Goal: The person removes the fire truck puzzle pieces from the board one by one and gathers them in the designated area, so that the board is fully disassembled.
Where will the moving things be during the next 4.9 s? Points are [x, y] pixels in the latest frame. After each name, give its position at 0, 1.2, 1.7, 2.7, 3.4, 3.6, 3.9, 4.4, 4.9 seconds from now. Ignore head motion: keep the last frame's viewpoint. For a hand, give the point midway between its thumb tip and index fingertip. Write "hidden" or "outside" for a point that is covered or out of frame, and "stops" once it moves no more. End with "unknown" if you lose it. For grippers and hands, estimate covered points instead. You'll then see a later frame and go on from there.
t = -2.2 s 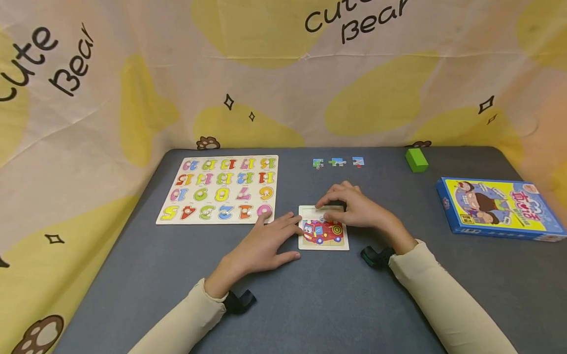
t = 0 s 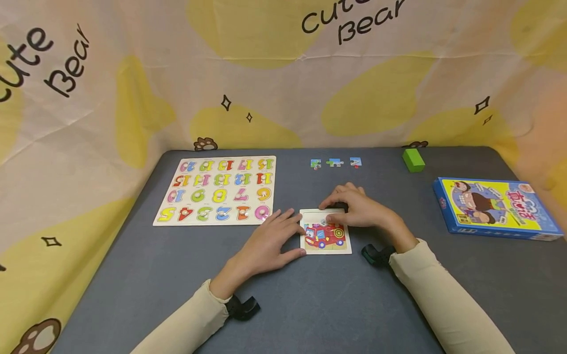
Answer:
pink and white jigsaw piece (truck cab): [311, 230] [311, 230] [311, 230] [310, 230] [310, 230] [310, 231] [310, 231] [311, 229] [322, 206]
right hand: [321, 216] [310, 228] [310, 228] [310, 228] [307, 232] [307, 232] [307, 231] [307, 228] [318, 208]

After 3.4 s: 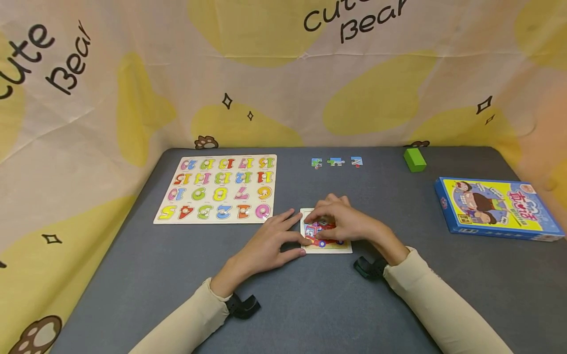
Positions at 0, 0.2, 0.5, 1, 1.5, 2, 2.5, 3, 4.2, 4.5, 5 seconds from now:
pink and white jigsaw piece (truck cab): [311, 230] [311, 230] [311, 230] [312, 228] [323, 206] [325, 189] [322, 183] [322, 182] [318, 178] stops
right hand: [308, 231] [308, 231] [308, 230] [308, 228] [319, 207] [321, 188] [320, 182] [322, 182] [319, 178] [321, 177] [327, 201]

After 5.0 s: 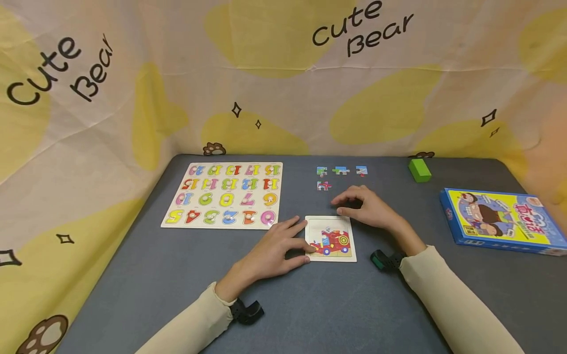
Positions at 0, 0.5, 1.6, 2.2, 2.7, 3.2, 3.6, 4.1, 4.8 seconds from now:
red and blue jigsaw piece (truck door): [330, 238] [330, 238] [330, 239] [330, 238] [330, 239] [330, 236] [331, 236] [331, 235] [339, 218]
right hand: [332, 208] [327, 232] [328, 235] [328, 235] [328, 235] [327, 236] [326, 238] [324, 236] [333, 218]

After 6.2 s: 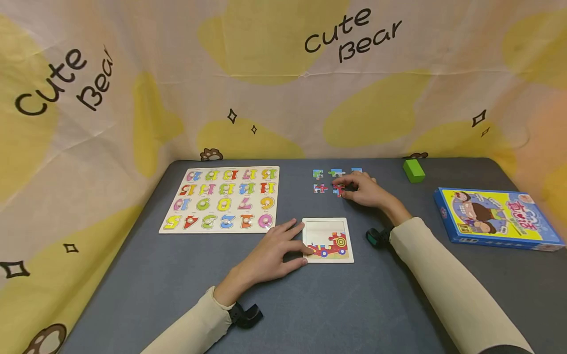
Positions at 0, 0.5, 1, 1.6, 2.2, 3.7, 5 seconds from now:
right hand: [335, 189] [339, 188] [340, 188] [339, 185] [334, 215] [332, 237] [335, 239]

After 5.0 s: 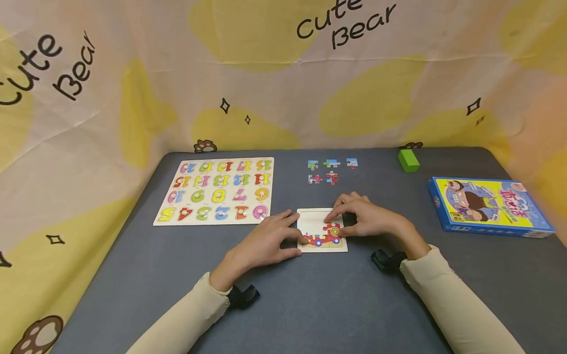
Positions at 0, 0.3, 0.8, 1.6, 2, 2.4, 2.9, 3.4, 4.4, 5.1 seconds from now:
red and yellow jigsaw piece (hose reel): [333, 230] [333, 230] [333, 230] [333, 229] [333, 229] [333, 230] [333, 228] [333, 227] [344, 204] [352, 185]
right hand: [330, 229] [328, 230] [329, 231] [330, 230] [330, 230] [329, 230] [329, 231] [328, 229] [342, 204] [350, 186]

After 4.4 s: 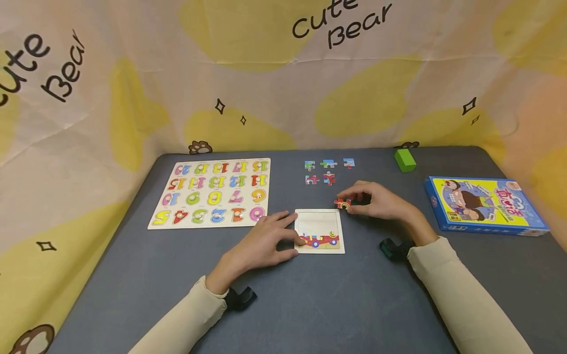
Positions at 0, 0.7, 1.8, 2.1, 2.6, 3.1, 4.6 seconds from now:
red and yellow jigsaw piece (hose reel): [342, 205] [349, 185] [349, 181] stops
right hand: [340, 205] [347, 186] [352, 182] [352, 178] [352, 176] [349, 179] [308, 236]

